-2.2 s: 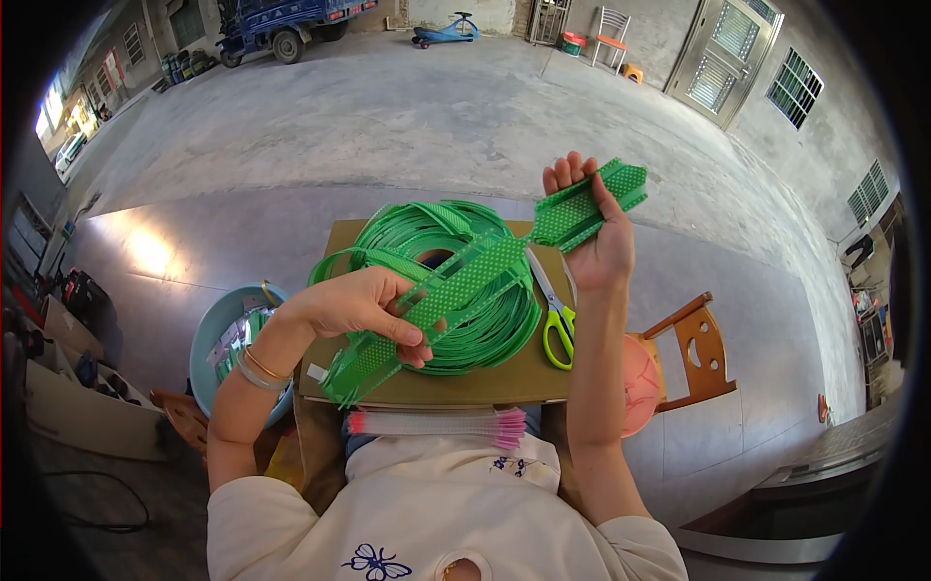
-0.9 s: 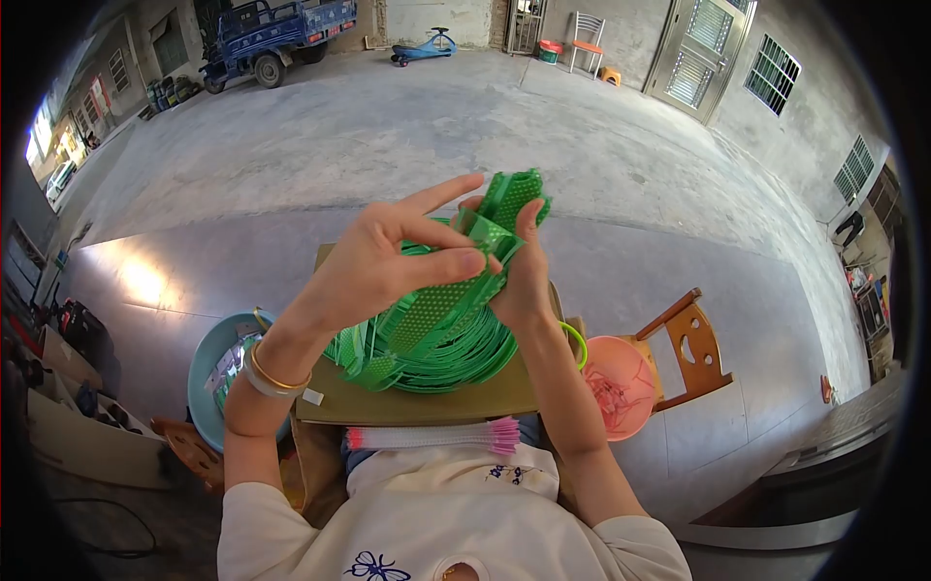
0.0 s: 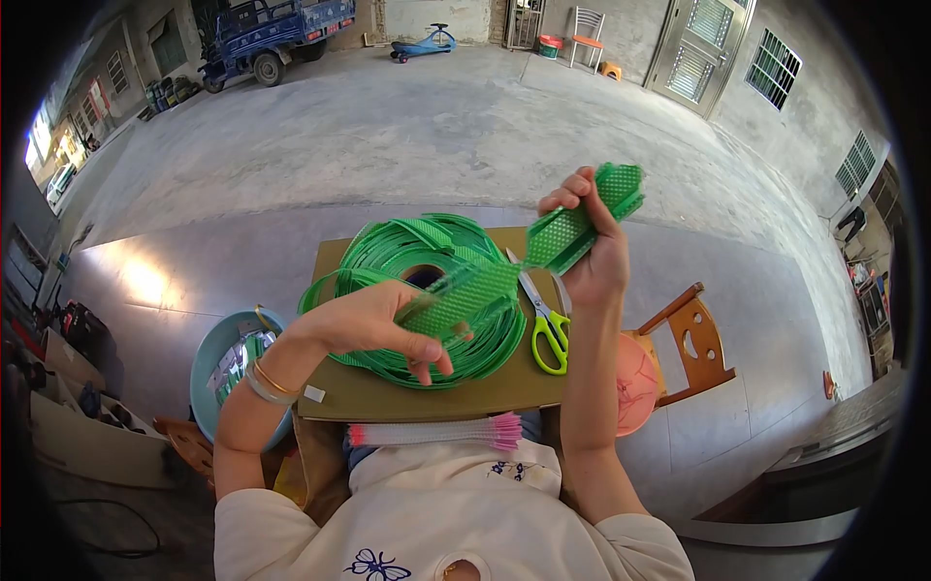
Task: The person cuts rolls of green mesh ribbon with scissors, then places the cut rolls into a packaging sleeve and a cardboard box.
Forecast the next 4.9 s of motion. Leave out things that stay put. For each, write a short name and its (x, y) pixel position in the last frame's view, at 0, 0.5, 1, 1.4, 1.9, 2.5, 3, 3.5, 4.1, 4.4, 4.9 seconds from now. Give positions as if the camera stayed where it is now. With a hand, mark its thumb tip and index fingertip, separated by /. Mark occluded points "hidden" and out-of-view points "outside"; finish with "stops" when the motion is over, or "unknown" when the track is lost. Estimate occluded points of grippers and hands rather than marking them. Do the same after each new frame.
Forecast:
cut length of green dotted mesh ribbon: (535, 250) (516, 271) (482, 285) (448, 305) (457, 311) (438, 296) (448, 337) (504, 270) (490, 297) (492, 278) (515, 269)
left hand: (445, 348)/(459, 333) (374, 354)/(385, 353) (413, 330)/(440, 306) (461, 239)/(465, 221) (441, 249)/(447, 246) (419, 234)/(431, 270) (422, 299)/(444, 266) (425, 297)/(450, 271) (457, 337)/(469, 329) (458, 328)/(458, 324) (468, 324)/(468, 311)
right hand: (599, 185)/(592, 172) (610, 200)/(598, 187) (511, 219)/(482, 220) (505, 237)/(420, 241) (427, 326)/(411, 322) (469, 316)/(465, 291) (447, 306)/(445, 299) (508, 261)/(474, 259) (501, 273)/(454, 269) (499, 270)/(469, 262) (499, 277)/(479, 268)

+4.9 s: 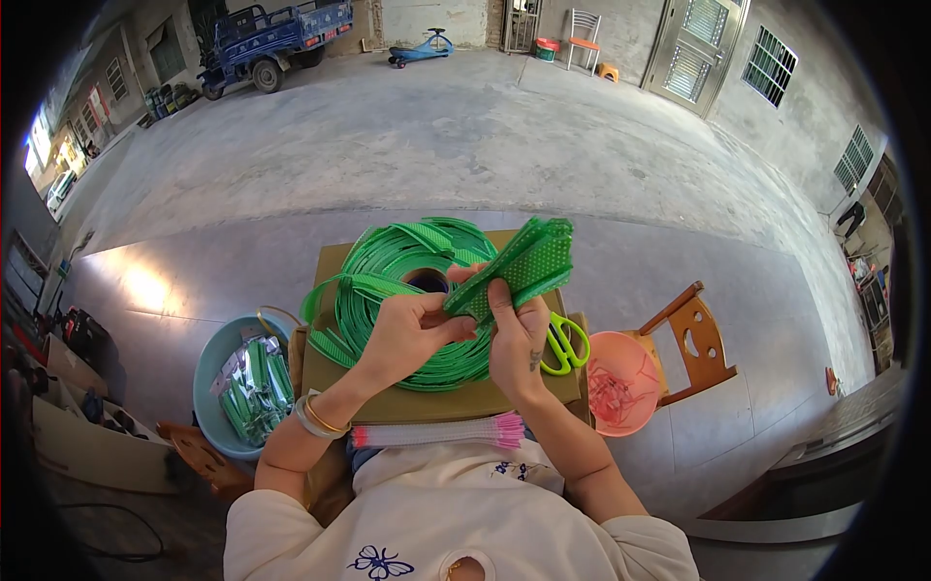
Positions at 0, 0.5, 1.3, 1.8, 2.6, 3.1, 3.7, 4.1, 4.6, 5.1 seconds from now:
cut length of green dotted mesh ribbon: (514, 270) (481, 272) (500, 267) (493, 269) (447, 315) (497, 276) (469, 293) (430, 325) (436, 307) (436, 313)
clear plastic packaging sleeve: hidden hidden hidden hidden (437, 302) (448, 284) (436, 306) (378, 267) (379, 262) (385, 268)
left hand: (468, 325)/(468, 312) (452, 315)/(442, 255) (448, 435)/(459, 423) (445, 431)/(446, 427) (412, 313)/(394, 261) (406, 341)/(425, 311) (417, 339)/(432, 308) (376, 284)/(378, 260) (402, 306)/(397, 261) (405, 319)/(441, 299)
right hand: (498, 278)/(478, 270) (474, 296)/(456, 291) (498, 278)/(481, 301) (492, 283)/(475, 303) (450, 327)/(435, 340) (497, 271)/(470, 279) (472, 289)/(452, 307) (436, 332)/(432, 360) (439, 312)/(430, 337) (444, 318)/(435, 339)

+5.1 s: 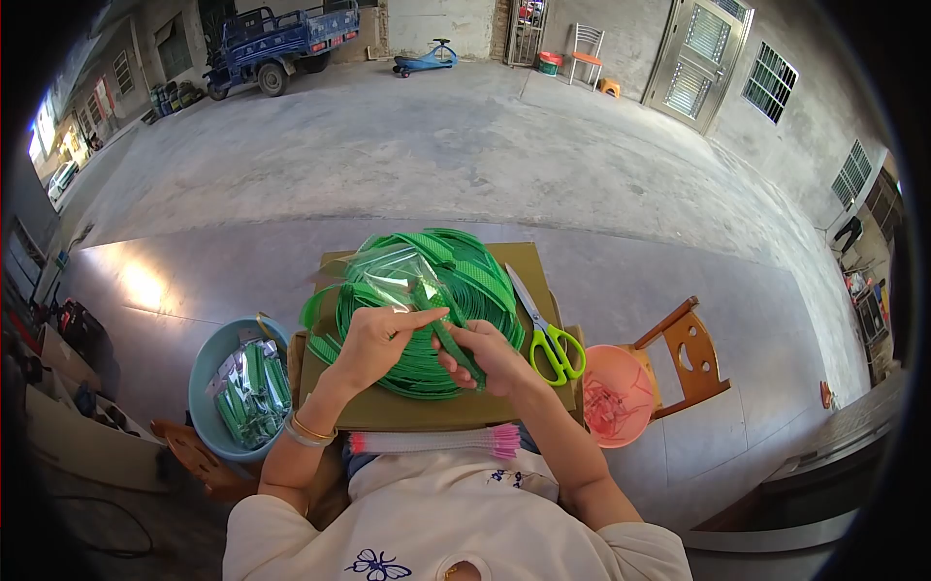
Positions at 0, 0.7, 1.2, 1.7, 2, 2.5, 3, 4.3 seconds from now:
cut length of green dotted mesh ribbon: (438, 322) (444, 321) (435, 314) (412, 309) (411, 308) (394, 301) (379, 311) (431, 315)
clear plastic packaging sleeve: (390, 276) (420, 266) (410, 281) (392, 291) (393, 296) (389, 299) (377, 309) (431, 312)
left hand: (407, 327)/(443, 309) (409, 322)/(426, 311) (419, 337)/(441, 320) (412, 333)/(425, 315) (426, 344)/(430, 308) (429, 359)/(415, 301) (380, 305)/(366, 276) (440, 355)/(450, 371)
right hand: (445, 327)/(436, 347) (436, 331)/(430, 344) (451, 339)/(435, 358) (449, 347)/(449, 327) (442, 347)/(436, 327) (416, 350)/(418, 313) (452, 350)/(453, 330) (451, 383)/(457, 372)

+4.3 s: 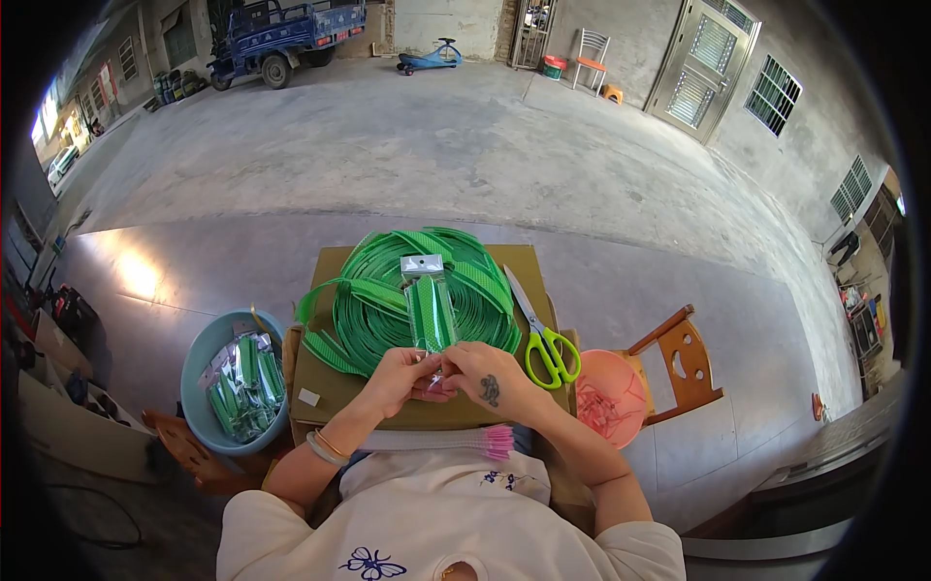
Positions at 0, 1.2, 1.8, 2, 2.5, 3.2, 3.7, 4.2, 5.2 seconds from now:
cut length of green dotted mesh ribbon: (429, 314) (441, 323) (448, 324) (452, 324) (452, 324) (454, 329) (448, 339) (451, 349) (443, 351)
clear plastic packaging sleeve: (429, 311) (441, 323) (448, 324) (452, 324) (452, 324) (454, 329) (448, 337) (451, 344) (443, 345)
left hand: (437, 354)/(446, 371) (441, 364)/(449, 377) (444, 366)/(451, 375) (446, 364)/(453, 376) (446, 366)/(454, 377) (446, 362)/(458, 375) (438, 386)/(441, 370) (439, 396)/(432, 391) unknown
right hand: (447, 383)/(454, 372) (585, 414)/(590, 411) (604, 397)/(601, 395) (606, 399)/(605, 395) (590, 398)/(588, 386) (544, 349)/(545, 322) (474, 385)/(469, 375) (469, 400)/(476, 398) (466, 393)/(469, 390)

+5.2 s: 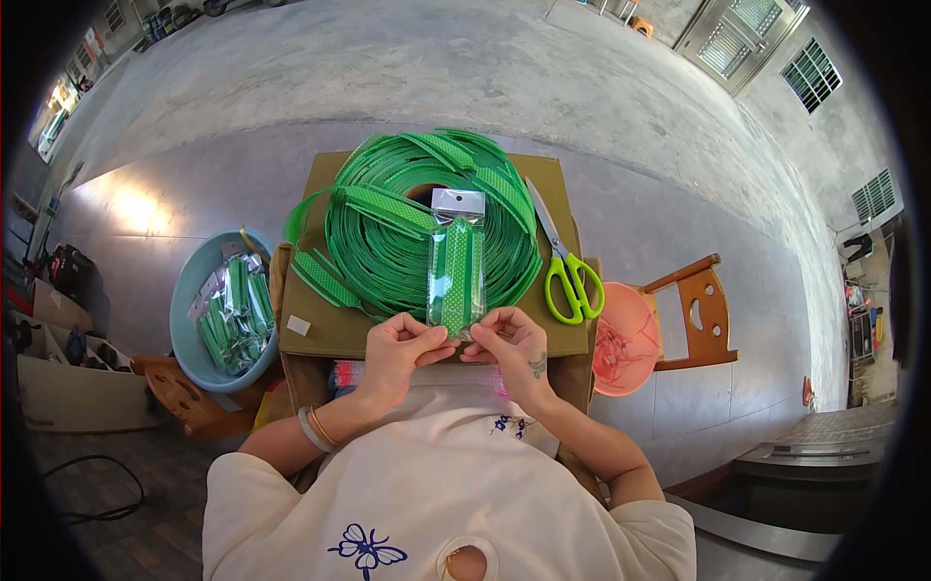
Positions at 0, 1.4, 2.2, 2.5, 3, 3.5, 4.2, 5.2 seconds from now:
cut length of green dotted mesh ribbon: (455, 275) (206, 202) hidden hidden hidden hidden hidden hidden
clear plastic packaging sleeve: (455, 267) (206, 199) hidden hidden hidden hidden hidden hidden
scissors with lime-green handles: (560, 253) (560, 253) (560, 253) (560, 253) (560, 253) (560, 253) (559, 253) (617, 229)
loose end of the green mesh ribbon roll: (370, 200) (370, 200) (373, 202) (329, 193) (220, 290) (273, 254) (325, 178) (275, 187)
right hand: (480, 326)/(483, 322) (531, 281)/(535, 280) (574, 260)/(579, 246) (571, 262)/(577, 251) (536, 264)/(552, 251) (530, 298)/(551, 271) (568, 275)/(583, 273) (638, 256)/(593, 272)

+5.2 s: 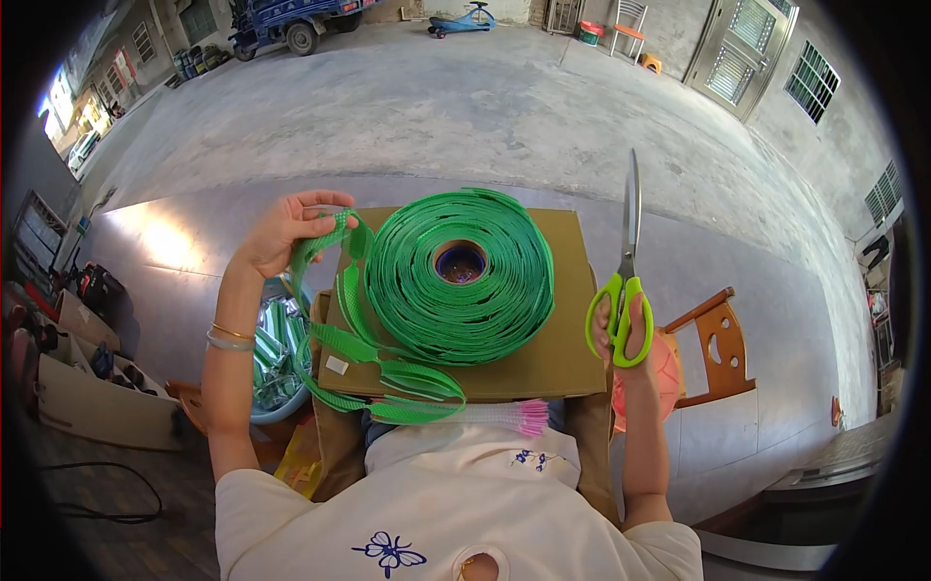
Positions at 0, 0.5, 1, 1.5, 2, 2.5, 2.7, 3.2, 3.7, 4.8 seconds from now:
scissors with lime-green handles: (627, 273) (565, 291) (502, 263) (533, 239) (505, 323) (511, 369) (528, 370) (506, 369) stops
loose end of the green mesh ribbon roll: (323, 240) (329, 243) (353, 268) (453, 309) (394, 307) (394, 310) (387, 304) (406, 329) (403, 335) (396, 348)
left hand: (333, 223)/(348, 203) (330, 228)/(341, 173) (344, 269)/(376, 196) (407, 295)/(424, 327) (407, 263)/(415, 261) (410, 284)/(415, 254) (401, 272)/(406, 242) (425, 313)/(426, 265) (431, 321)/(431, 261) (425, 326)/(425, 255)
right hand: (642, 296)/(604, 314) (618, 332)/(547, 353) (486, 289)/(481, 317) (468, 287)/(498, 281) (523, 357)/(504, 378) (534, 397)/(533, 416) (550, 399)/(547, 417) (536, 401)/(530, 413) (529, 401)/(525, 412) (518, 402)/(526, 413)

